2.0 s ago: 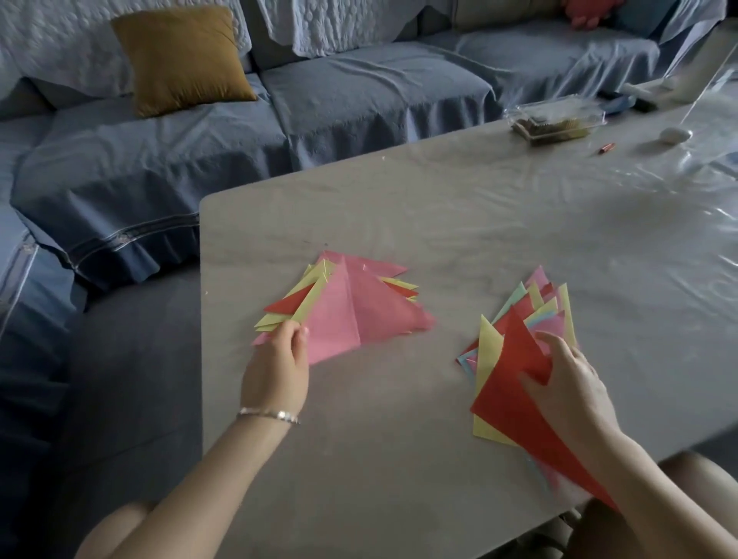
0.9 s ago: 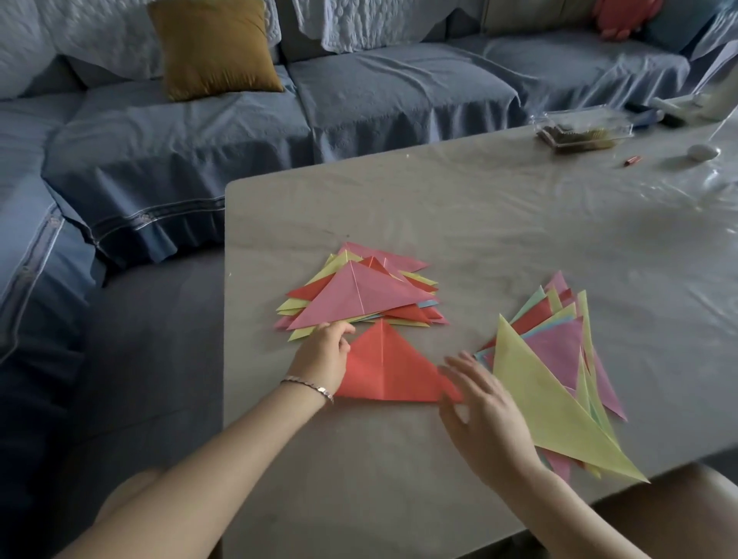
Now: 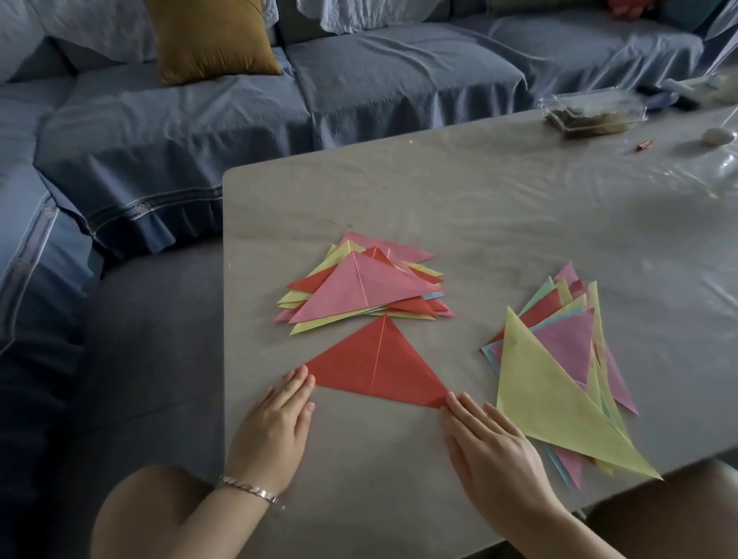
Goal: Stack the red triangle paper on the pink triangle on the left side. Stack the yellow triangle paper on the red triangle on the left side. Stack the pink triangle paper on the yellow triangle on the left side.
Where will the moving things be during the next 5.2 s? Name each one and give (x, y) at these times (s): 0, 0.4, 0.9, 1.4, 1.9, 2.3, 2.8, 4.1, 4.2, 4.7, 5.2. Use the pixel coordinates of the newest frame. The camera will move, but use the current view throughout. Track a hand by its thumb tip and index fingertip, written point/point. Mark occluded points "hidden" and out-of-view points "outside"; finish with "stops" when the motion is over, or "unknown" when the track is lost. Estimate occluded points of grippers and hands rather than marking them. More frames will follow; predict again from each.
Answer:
red paper triangle: (377, 365) (377, 365) (384, 375) (356, 276) (403, 280) stops
yellow paper triangle: (547, 395) (547, 395) (536, 391) (525, 396) (409, 349) (394, 352) (390, 352) (417, 347) (410, 298) (367, 274) (362, 278)
pink paper triangle: (572, 340) (572, 340) (572, 340) (572, 340) (572, 340) (572, 340) (572, 340) (550, 364) (545, 364) (551, 364) (504, 360)
left hand: (314, 394)/(311, 389) (327, 379)/(308, 355) (333, 369)/(325, 366) (304, 288)/(287, 268) (374, 383)/(375, 372) (349, 379)/(353, 332) (358, 398)/(357, 392) (347, 368)/(348, 370) (342, 328)/(343, 332) (341, 320)/(325, 289) (428, 384)/(413, 368)
right hand: (450, 421)/(439, 422) (486, 421)/(481, 400) (507, 394)/(544, 344) (531, 346)/(521, 347) (472, 366)/(505, 340) (416, 414)/(410, 387) (436, 398)/(437, 397) (508, 374)/(567, 350) (512, 377)/(577, 339) (523, 377)/(580, 358) (510, 354)/(507, 349)

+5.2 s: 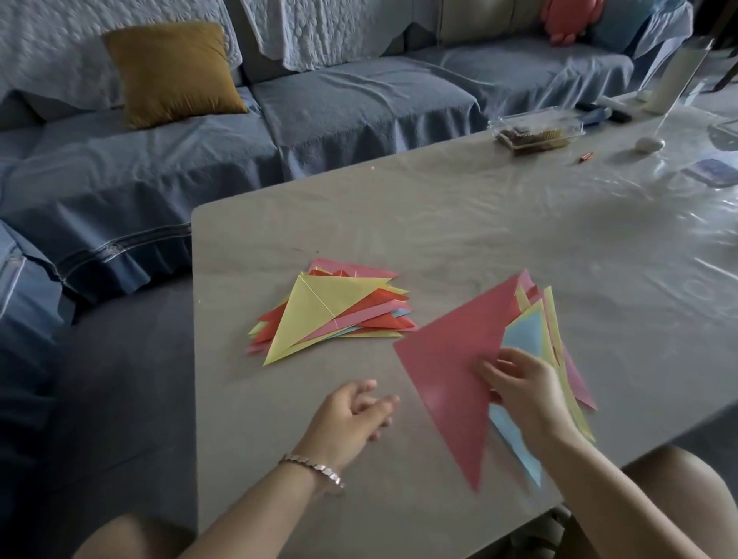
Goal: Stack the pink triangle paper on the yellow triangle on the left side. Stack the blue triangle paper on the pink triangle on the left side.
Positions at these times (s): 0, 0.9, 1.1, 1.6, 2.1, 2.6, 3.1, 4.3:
pink paper triangle: (461, 369) (356, 385) (360, 390) (360, 390) (368, 390) (367, 344) (308, 346) (308, 346)
blue paper triangle: (522, 346) (522, 346) (522, 346) (522, 346) (501, 373) (494, 371) (411, 376) (378, 375)
left hand: (394, 399)/(381, 386) (369, 426)/(372, 396) (366, 441)/(366, 423) (296, 466)/(303, 449) (353, 426)/(318, 388) (322, 355)/(318, 351) (347, 348)/(322, 337) (313, 431)/(312, 429)
right hand: (470, 363)/(467, 358) (378, 438)/(371, 422) (396, 417)/(393, 423) (441, 397)/(437, 406) (498, 371)/(539, 350) (508, 367)/(521, 378) (427, 383)/(425, 369) (454, 412)/(457, 408)

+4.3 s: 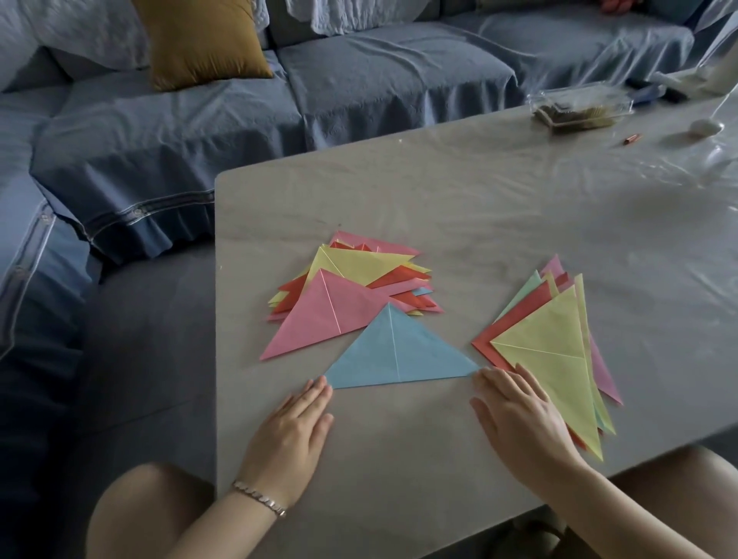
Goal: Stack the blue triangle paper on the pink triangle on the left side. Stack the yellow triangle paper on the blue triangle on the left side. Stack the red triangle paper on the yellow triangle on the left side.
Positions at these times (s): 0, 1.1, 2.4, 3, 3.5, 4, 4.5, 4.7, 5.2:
blue paper triangle: (395, 352) (358, 285) (311, 302) stops
yellow paper triangle: (551, 349) (526, 344) (389, 343) (389, 345) (390, 343) (382, 298) (350, 308) stops
red paper triangle: (513, 319) (513, 319) (513, 319) (513, 319) (531, 342) (526, 344) (523, 342) (460, 345) (393, 355)
left hand: (329, 401)/(327, 399) (307, 296)/(304, 300) (373, 402)/(384, 392) (330, 397)/(319, 386) (354, 368)/(325, 343) (309, 301)/(311, 309) (395, 357)/(392, 350) (436, 377)/(418, 361) (348, 358)/(355, 337)
right hand: (472, 394)/(474, 390) (539, 331)/(527, 315) (402, 389)/(398, 387) (471, 381)/(463, 374) (522, 347)/(558, 333) (512, 361)/(563, 341) (522, 343)/(513, 328) (472, 351)/(464, 324) (413, 413)/(404, 396)

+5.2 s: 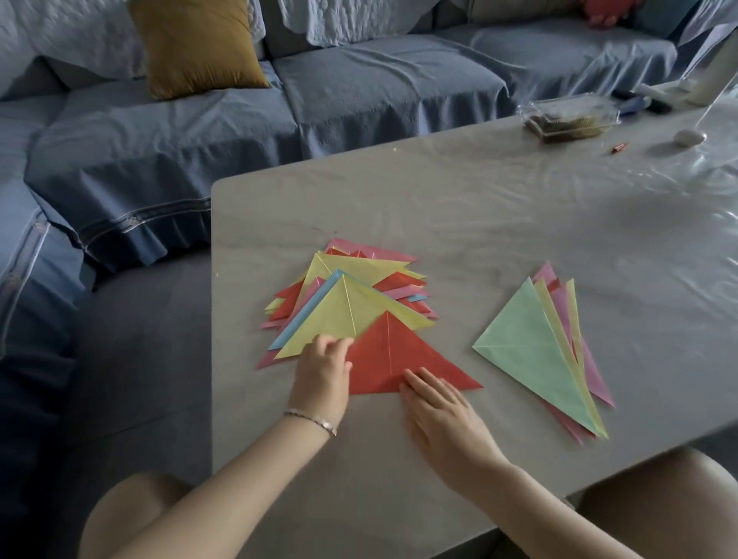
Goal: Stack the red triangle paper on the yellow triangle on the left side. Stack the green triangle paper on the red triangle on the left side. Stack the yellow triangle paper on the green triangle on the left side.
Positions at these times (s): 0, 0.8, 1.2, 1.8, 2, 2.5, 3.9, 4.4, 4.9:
red paper triangle: (389, 360) (392, 362) (392, 362) (396, 339) (352, 300) (339, 304) stops
green paper triangle: (528, 347) (528, 347) (528, 347) (516, 336) (512, 329) (400, 341) (378, 353) (377, 351) (397, 361)
yellow paper triangle: (562, 338) (562, 338) (562, 338) (562, 338) (562, 338) (562, 338) (562, 338) (524, 329) (525, 332)
left hand: (344, 364)/(351, 342) (317, 400)/(315, 405) (338, 394)/(319, 358) (340, 343)/(332, 363) (306, 311)/(300, 332) (392, 375)/(380, 355) (304, 410)/(312, 394) (343, 378)/(319, 354) (352, 368)/(338, 361)
right hand: (409, 418)/(401, 401) (474, 396)/(471, 392) (516, 371)/(520, 350) (512, 354)/(546, 341) (547, 324)/(539, 334) (413, 357)/(416, 342) (476, 408)/(470, 386) (521, 347)/(555, 322) (517, 352)/(557, 319)

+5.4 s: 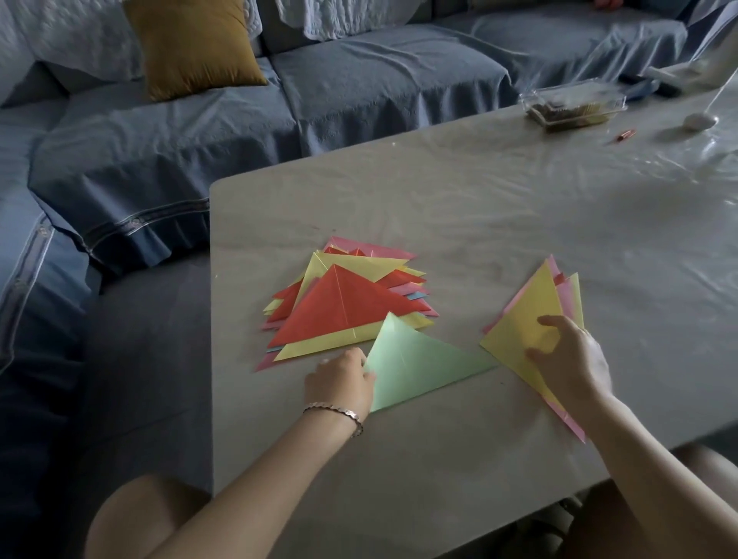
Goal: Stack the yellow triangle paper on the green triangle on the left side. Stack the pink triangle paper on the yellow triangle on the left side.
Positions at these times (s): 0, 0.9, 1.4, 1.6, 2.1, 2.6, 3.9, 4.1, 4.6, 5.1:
green paper triangle: (412, 363) (328, 315) stops
yellow paper triangle: (525, 332) (415, 341) (378, 343) (380, 348) (380, 348) (381, 348) (336, 317) stops
pink paper triangle: (565, 417) (565, 417) (565, 417) (565, 417) (565, 417) (533, 335) (399, 369) (396, 358) (397, 364) (397, 364)
left hand: (367, 367)/(359, 362) (362, 362)/(366, 340) (376, 393)/(381, 374) (371, 398)/(370, 392) (311, 410)/(304, 402) (356, 374)/(325, 348) (351, 358)/(354, 331) (360, 373)/(358, 343) (371, 414)/(374, 394) (322, 415)/(322, 406)
right hand: (529, 348)/(538, 316) (439, 380)/(463, 324) (397, 385)/(401, 390) (410, 389)/(424, 392) (463, 395)/(470, 386) (515, 351)/(563, 338) (448, 389)/(452, 348) (410, 420)/(404, 400) (439, 402)/(433, 396) (492, 407)/(484, 408)

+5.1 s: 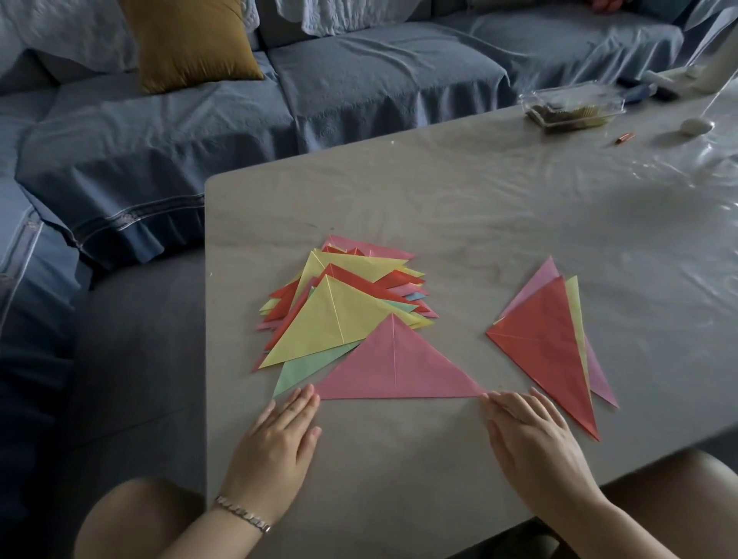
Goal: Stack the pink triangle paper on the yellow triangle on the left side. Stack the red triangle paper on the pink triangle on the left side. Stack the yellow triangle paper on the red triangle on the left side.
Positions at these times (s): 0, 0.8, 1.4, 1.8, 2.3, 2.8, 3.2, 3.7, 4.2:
pink paper triangle: (394, 365) (391, 363) (344, 320) (325, 331) stops
red paper triangle: (544, 342) (528, 337) (483, 356) (407, 352) (382, 356) (382, 362) (382, 362) (388, 353) (340, 301)
yellow paper triangle: (574, 313) (574, 313) (574, 313) (574, 313) (574, 313) (574, 313) (574, 313) (544, 333) (513, 346)
left hand: (319, 417)/(318, 406) (373, 386)/(341, 351) (309, 304)/(299, 289) (368, 359)/(364, 330) (377, 422)/(394, 404) (330, 415)/(332, 406) (327, 410)/(316, 399) (340, 358)/(326, 372) (327, 332)/(303, 305)
right hand: (490, 409)/(482, 409) (517, 349)/(564, 326) (493, 353)/(492, 329) (445, 373)/(469, 327) (391, 430)/(385, 408) (449, 392)/(451, 408) (481, 408)/(475, 395) (531, 355)/(575, 338) (511, 355)/(518, 324)

